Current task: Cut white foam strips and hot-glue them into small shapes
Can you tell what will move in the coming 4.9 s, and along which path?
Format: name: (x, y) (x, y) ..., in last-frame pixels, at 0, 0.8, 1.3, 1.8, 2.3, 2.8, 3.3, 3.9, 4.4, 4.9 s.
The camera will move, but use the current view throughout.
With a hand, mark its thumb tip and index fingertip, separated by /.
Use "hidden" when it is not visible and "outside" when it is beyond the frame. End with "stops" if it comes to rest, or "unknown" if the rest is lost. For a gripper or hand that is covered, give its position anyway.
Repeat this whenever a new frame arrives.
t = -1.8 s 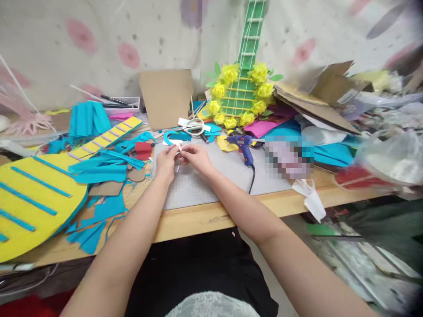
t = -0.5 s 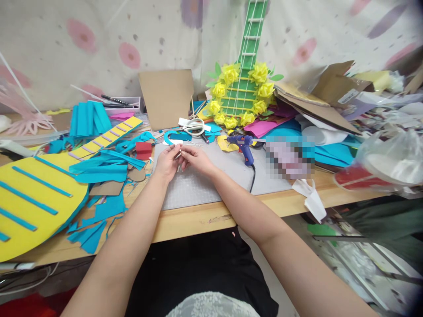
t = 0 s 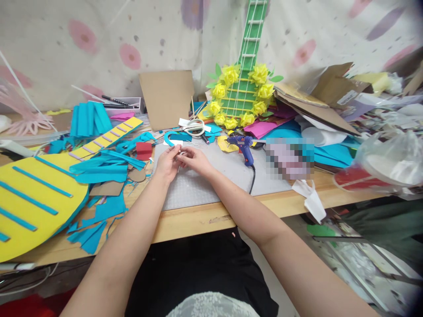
blue hot glue gun: (243, 145) (243, 145) (243, 145) (243, 145) (243, 145) (245, 141) (247, 137) (202, 146) stops
left hand: (181, 144)/(180, 146) (176, 142)/(172, 145) (178, 144)/(167, 148) (177, 145)/(167, 149) (176, 144)/(167, 149) (176, 144)/(166, 149) (177, 146)/(169, 150) (172, 144)/(162, 149) (174, 145)/(164, 150) (176, 144)/(165, 150)
right hand: (175, 156)/(176, 153) (181, 152)/(191, 146) (188, 143)/(192, 155) (186, 142)/(189, 155) (202, 141)/(207, 154) unknown

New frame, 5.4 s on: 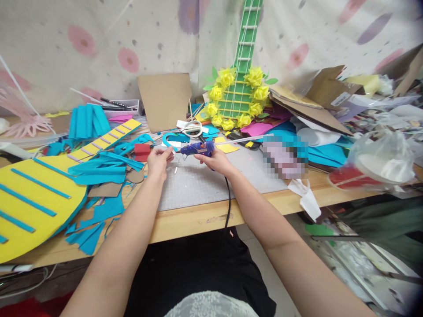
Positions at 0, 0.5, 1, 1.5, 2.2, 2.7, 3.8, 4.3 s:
blue hot glue gun: (200, 149) (201, 149) (201, 148) (209, 142) (222, 135) (238, 142) stops
left hand: (173, 145)/(163, 152) (174, 146)/(164, 153) (177, 147)/(166, 153) (179, 148)/(169, 153) (172, 143)/(164, 151) (172, 142)/(162, 152) (177, 144)/(167, 153) (181, 148)/(170, 149)
right hand: (194, 155)/(197, 156) (194, 154)/(198, 157) (194, 153)/(199, 157) (201, 146)/(206, 155) (215, 136)/(217, 145) (230, 148)/(234, 145) (174, 154)/(178, 156) (182, 156)/(185, 158)

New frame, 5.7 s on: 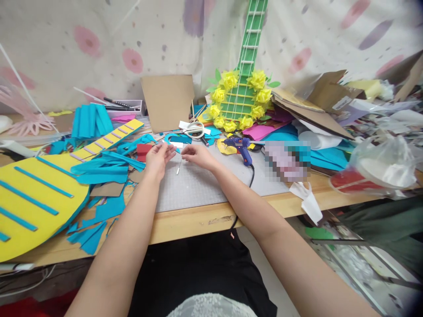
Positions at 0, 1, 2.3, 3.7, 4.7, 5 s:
white-handled scissors: (192, 130) (192, 130) (188, 122) (188, 153) stops
small white foam strip: (171, 147) (145, 138) (166, 147) (170, 146) stops
left hand: (168, 142)/(168, 145) (144, 138)/(148, 134) (169, 145)/(169, 146) (176, 147)/(174, 151) (176, 145)/(176, 154) (176, 146)/(174, 156)
right hand: (182, 158)/(180, 157) (185, 164)/(186, 162) (195, 132)/(193, 127) (188, 161)/(195, 155) stops

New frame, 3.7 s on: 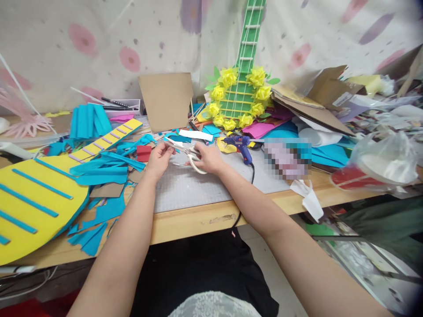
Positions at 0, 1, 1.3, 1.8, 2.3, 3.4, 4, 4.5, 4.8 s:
white-handled scissors: (188, 152) (190, 152) (190, 152) (190, 150) (190, 153) (191, 152) (191, 153) (194, 149) (202, 142)
right hand: (187, 160)/(195, 154) (188, 159)/(197, 155) (189, 161)/(196, 155) (189, 159)/(198, 156) (189, 160)/(196, 154) (189, 162)/(197, 156) (189, 163)/(197, 156) (190, 157)/(199, 154) (202, 151)/(207, 145)

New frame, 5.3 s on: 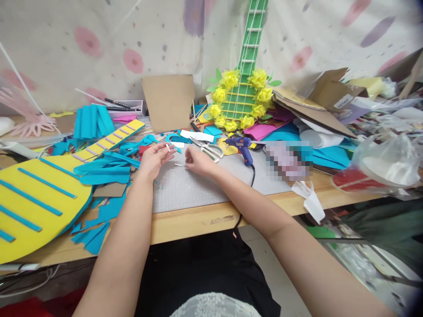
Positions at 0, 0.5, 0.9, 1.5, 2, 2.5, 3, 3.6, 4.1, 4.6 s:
white-handled scissors: (208, 149) (208, 149) (208, 149) (208, 149) (208, 149) (208, 149) (208, 149) (205, 149) (206, 143) (199, 153)
small white foam strip: (169, 147) (173, 148) (177, 152) (180, 152) (180, 152) (181, 152) (180, 153) hidden hidden hidden
small white foam strip: (178, 165) (188, 162) (191, 159) (185, 156) (185, 156) (185, 156) (184, 155) (181, 150) (179, 148) (182, 154)
left hand: (170, 147)/(170, 145) (175, 150)/(171, 147) (180, 153)/(177, 149) (184, 154)/(182, 148) (183, 154)/(182, 149) (185, 153)/(182, 149) (185, 153)/(181, 147) (182, 151)/(174, 137) (180, 149)/(166, 133) (184, 155)/(174, 136)
right hand: (189, 163)/(186, 156) (196, 165)/(192, 155) (191, 160)/(190, 154) (186, 162)/(187, 154) (186, 162)/(188, 156) (185, 164)/(189, 156) (185, 163)/(191, 155) (208, 155)/(211, 149) (207, 156)/(211, 148) (196, 163)/(204, 153)

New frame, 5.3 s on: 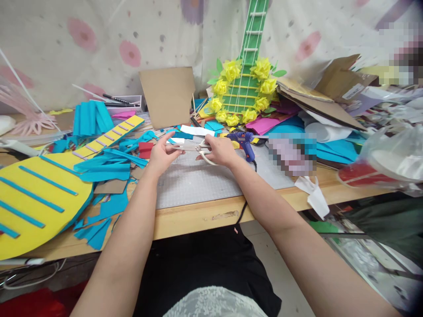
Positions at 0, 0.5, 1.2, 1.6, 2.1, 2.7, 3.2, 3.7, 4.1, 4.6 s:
small white foam strip: (182, 151) (183, 148) (183, 151) (183, 151) (183, 151) (181, 147) (184, 150) (184, 150) (182, 148) (174, 143)
left hand: (184, 152)/(175, 132) (184, 151)/(174, 131) (184, 150)/(176, 132) (184, 151)/(176, 132) (184, 150)/(176, 132) (183, 148)/(175, 132) (184, 150)/(175, 128) (184, 150)/(175, 128) (184, 149)/(174, 129) (178, 143)/(161, 127)
right hand: (196, 157)/(205, 146) (198, 155)/(206, 147) (196, 157)/(205, 148) (196, 157)/(205, 149) (196, 156)/(206, 147) (199, 151)/(209, 146) (199, 159)/(207, 151) (199, 159)/(208, 153) (201, 153)/(212, 148) (186, 150)/(197, 151)

